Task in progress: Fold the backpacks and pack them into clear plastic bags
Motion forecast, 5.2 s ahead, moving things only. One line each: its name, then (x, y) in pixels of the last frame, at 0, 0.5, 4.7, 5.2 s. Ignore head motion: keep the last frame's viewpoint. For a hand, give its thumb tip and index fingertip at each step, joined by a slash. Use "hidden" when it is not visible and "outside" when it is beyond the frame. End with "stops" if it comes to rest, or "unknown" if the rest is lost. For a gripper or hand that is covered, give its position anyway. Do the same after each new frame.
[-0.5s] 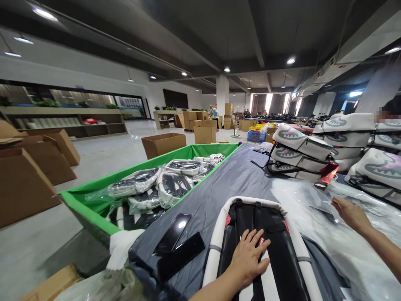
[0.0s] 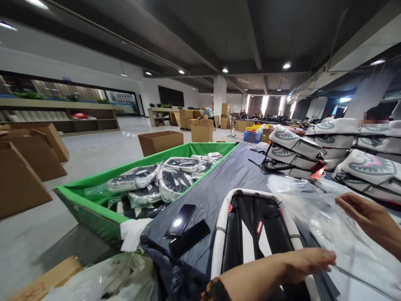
clear plastic bag: (332, 230) (334, 255) hidden (261, 228)
left hand: (325, 242)/(330, 254) (311, 246)/(307, 249) unknown

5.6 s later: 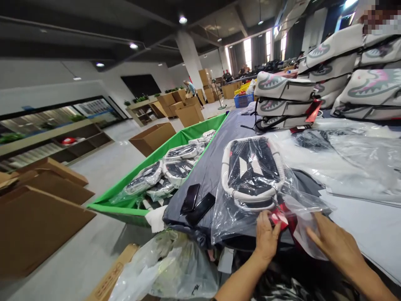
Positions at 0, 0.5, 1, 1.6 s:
white paper sheet: (307, 230) (316, 223) (306, 233) (300, 237)
left hand: (279, 221)/(270, 212) (295, 227)/(287, 219) (287, 216)/(282, 228) (289, 225)/(295, 221)
right hand: (311, 224)/(310, 214) (331, 221)/(318, 211) (317, 239)/(305, 235) (314, 254)/(304, 237)

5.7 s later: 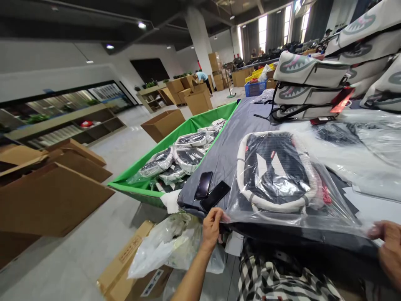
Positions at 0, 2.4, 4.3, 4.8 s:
left hand: (221, 208)/(224, 214) (275, 200)/(261, 204) (253, 195)/(250, 199) (259, 196)/(249, 196)

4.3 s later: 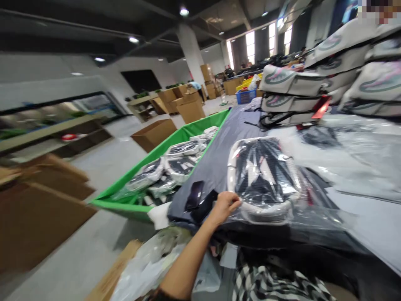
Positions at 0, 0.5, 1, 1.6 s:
clear plastic bag: (271, 188) (267, 189) (265, 189) (260, 184)

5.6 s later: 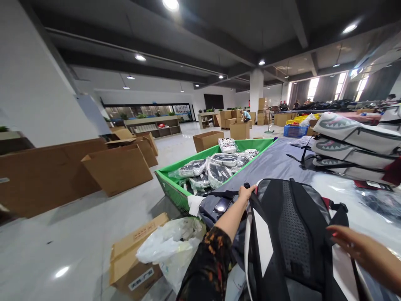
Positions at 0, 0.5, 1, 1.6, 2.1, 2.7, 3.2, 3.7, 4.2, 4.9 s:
black and white backpack: (294, 238) (284, 226) (274, 210) (274, 211) (292, 233) (295, 225) (293, 229) (297, 239) (294, 230) (284, 222)
left hand: (257, 184)/(251, 186) (239, 183)/(240, 187) (239, 186)/(240, 189) (254, 164)/(253, 167) (276, 184)/(273, 183) (326, 208)/(326, 211) (331, 211)/(328, 195) (309, 188)/(312, 184) (318, 243)/(315, 252) (277, 193)/(275, 181)

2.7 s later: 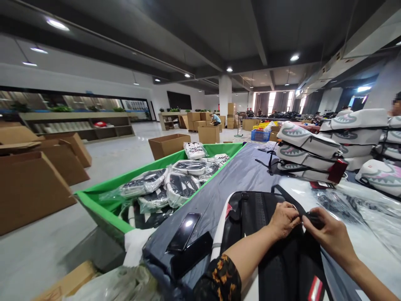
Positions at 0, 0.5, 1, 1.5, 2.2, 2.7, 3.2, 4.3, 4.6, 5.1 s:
black and white backpack: (273, 251) (274, 267) (279, 281) (275, 271) (259, 245) (271, 293) (268, 268) (269, 271) (268, 268) (269, 268)
left hand: (299, 221)/(299, 224) (309, 230)/(303, 210) (286, 206)/(287, 200) (308, 298)/(302, 300) (251, 208)/(248, 194) (248, 233)/(248, 226) (280, 241)/(266, 217) (264, 222)/(261, 209) (265, 223)/(262, 210) (267, 225)/(263, 210)
right hand: (301, 214)/(307, 214) (332, 225)/(333, 233) unknown

